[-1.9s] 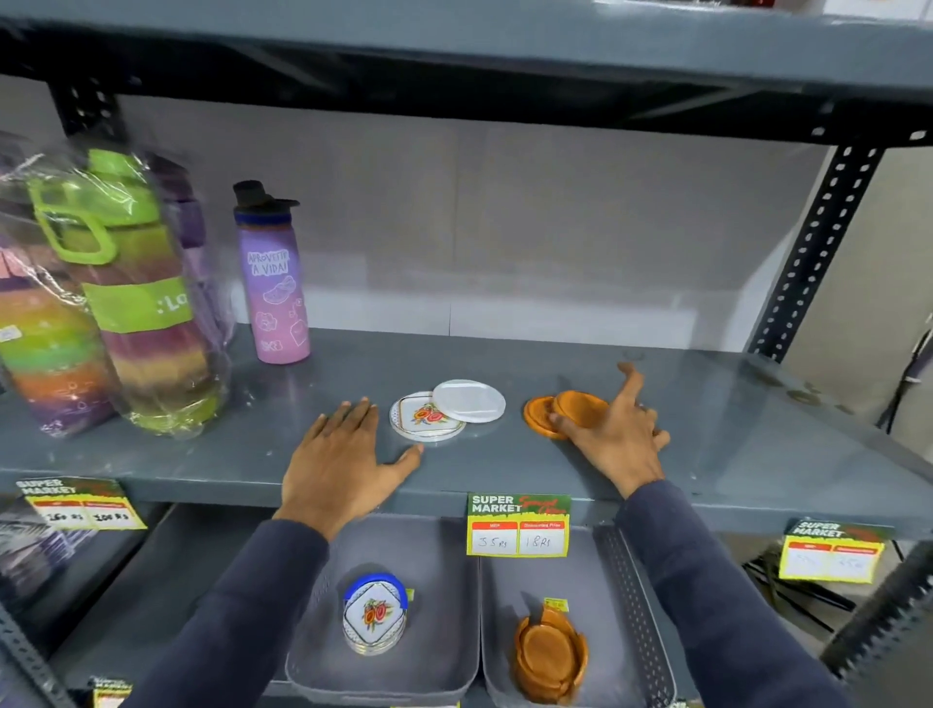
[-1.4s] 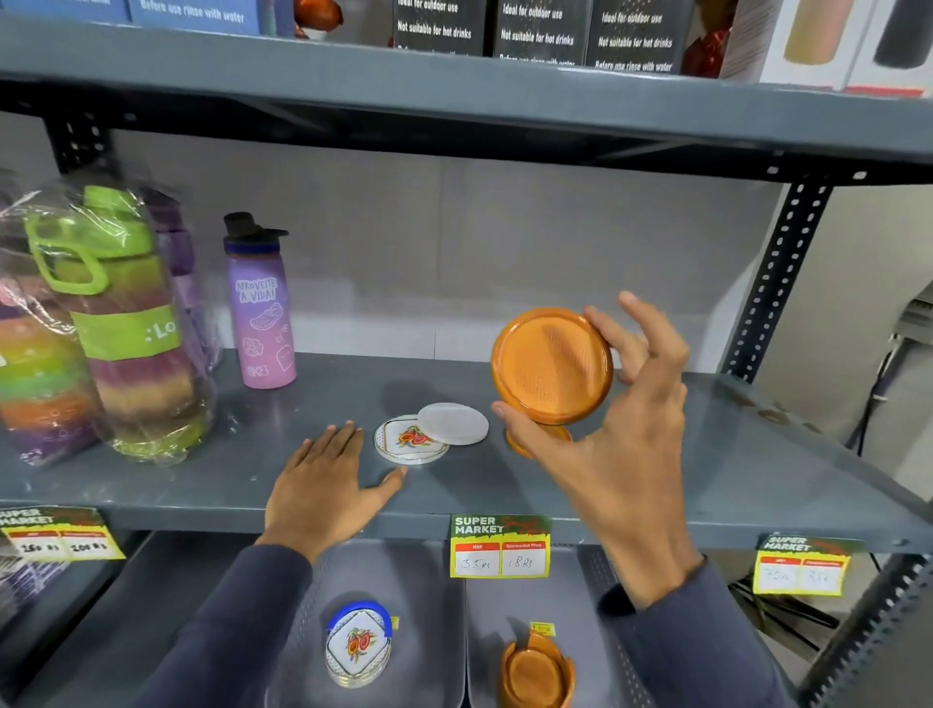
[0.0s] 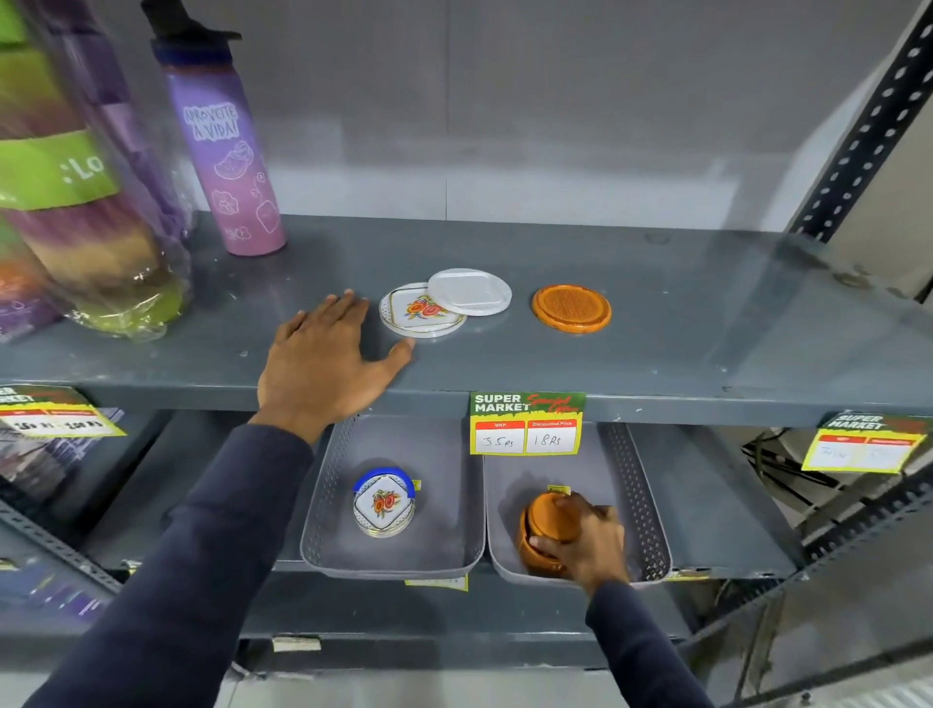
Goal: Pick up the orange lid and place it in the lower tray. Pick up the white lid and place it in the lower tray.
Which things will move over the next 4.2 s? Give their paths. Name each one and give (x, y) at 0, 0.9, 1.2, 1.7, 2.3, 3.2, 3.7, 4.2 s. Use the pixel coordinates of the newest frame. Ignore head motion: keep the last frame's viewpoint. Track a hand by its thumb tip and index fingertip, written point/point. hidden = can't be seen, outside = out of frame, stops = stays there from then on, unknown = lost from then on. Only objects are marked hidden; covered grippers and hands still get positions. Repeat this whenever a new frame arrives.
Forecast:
round white floral lid: (469, 290) (469, 290) (469, 290) (458, 287) (428, 177) (441, 328) (438, 515) (385, 522)
left hand: (407, 344)/(361, 296) (406, 340)/(363, 294) (404, 338)/(362, 291) (407, 337)/(362, 289) (409, 340)/(366, 293) (390, 357)/(364, 304) (406, 343)/(362, 297) (404, 342)/(360, 296)
right hand: (529, 544)/(558, 503) (566, 483)/(565, 475) (527, 330)/(541, 301) (430, 303)/(490, 233) (377, 271)/(492, 122) (518, 306)/(397, 304) (467, 495)/(434, 496) (388, 532)/(398, 509)

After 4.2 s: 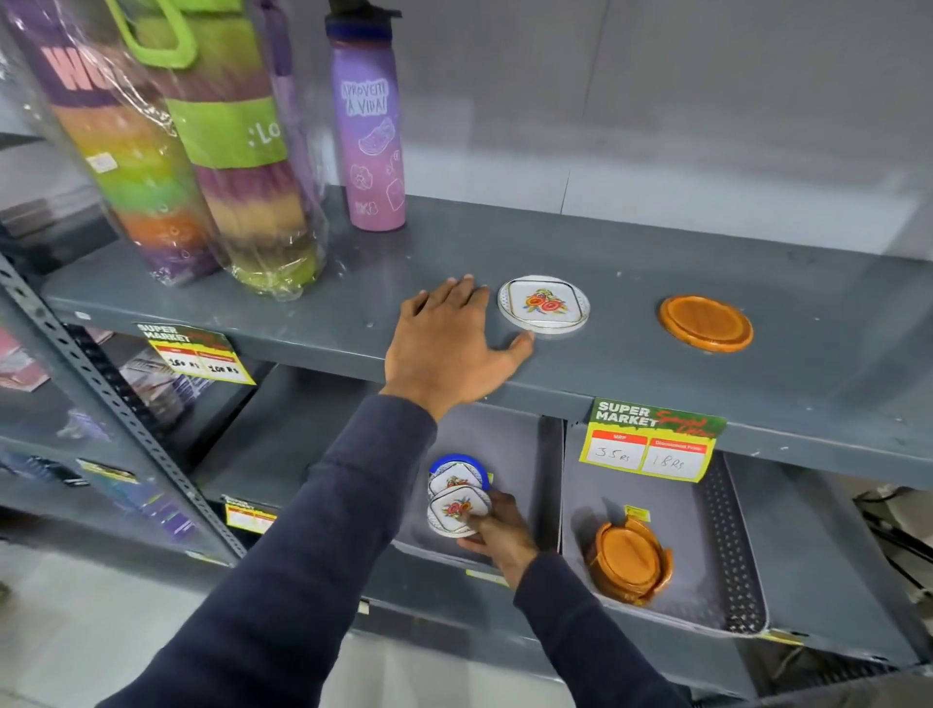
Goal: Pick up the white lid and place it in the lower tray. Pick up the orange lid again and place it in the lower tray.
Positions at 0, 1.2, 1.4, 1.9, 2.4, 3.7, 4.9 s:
round white floral lid: (459, 509) (457, 482) (457, 481) (463, 488) stops
round orange lid: (706, 323) (706, 323) (706, 323) (706, 323) (705, 320) (877, 447) (631, 554)
right hand: (462, 519)/(473, 499) (451, 521)/(476, 440) (442, 518)/(476, 432) (479, 474)/(490, 424) (662, 325)/(758, 276) (751, 500)/outside (606, 567)/(631, 539)

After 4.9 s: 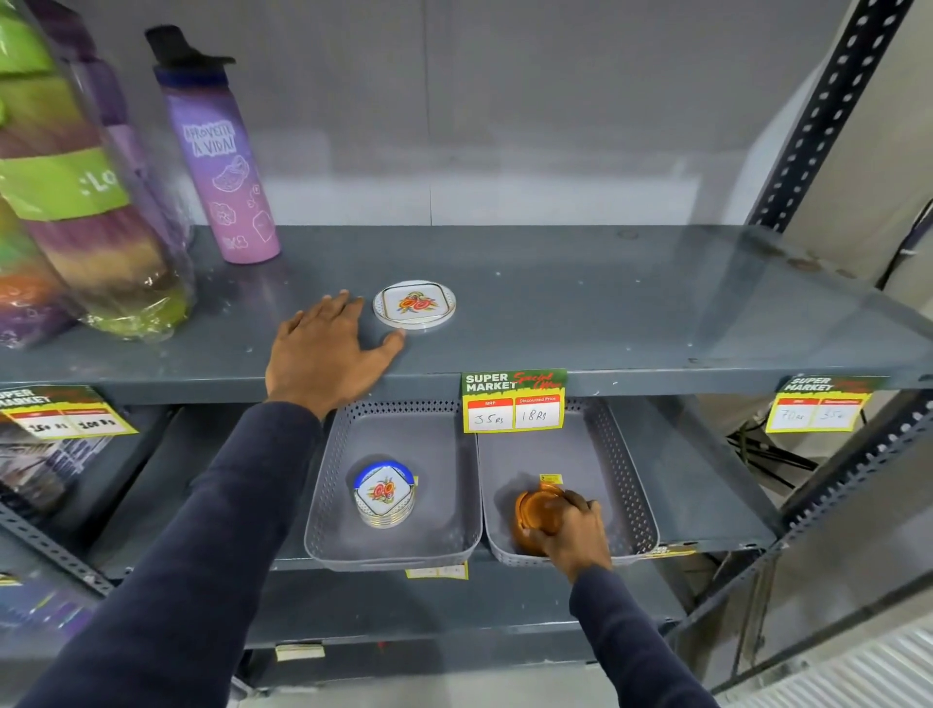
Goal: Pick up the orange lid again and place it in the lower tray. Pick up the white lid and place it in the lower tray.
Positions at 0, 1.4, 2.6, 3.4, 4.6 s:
round white floral lid: (414, 304) (413, 300) (394, 482) (381, 502) (385, 487)
left hand: (398, 334)/(357, 296) (379, 325)/(357, 291) (379, 329)/(356, 297) (382, 330)/(357, 295) (387, 333)/(360, 299)
right hand: (525, 529)/(544, 500) (383, 320)/(430, 255) (370, 548)/(399, 461) (360, 530)/(382, 489) (370, 525)/(397, 435)

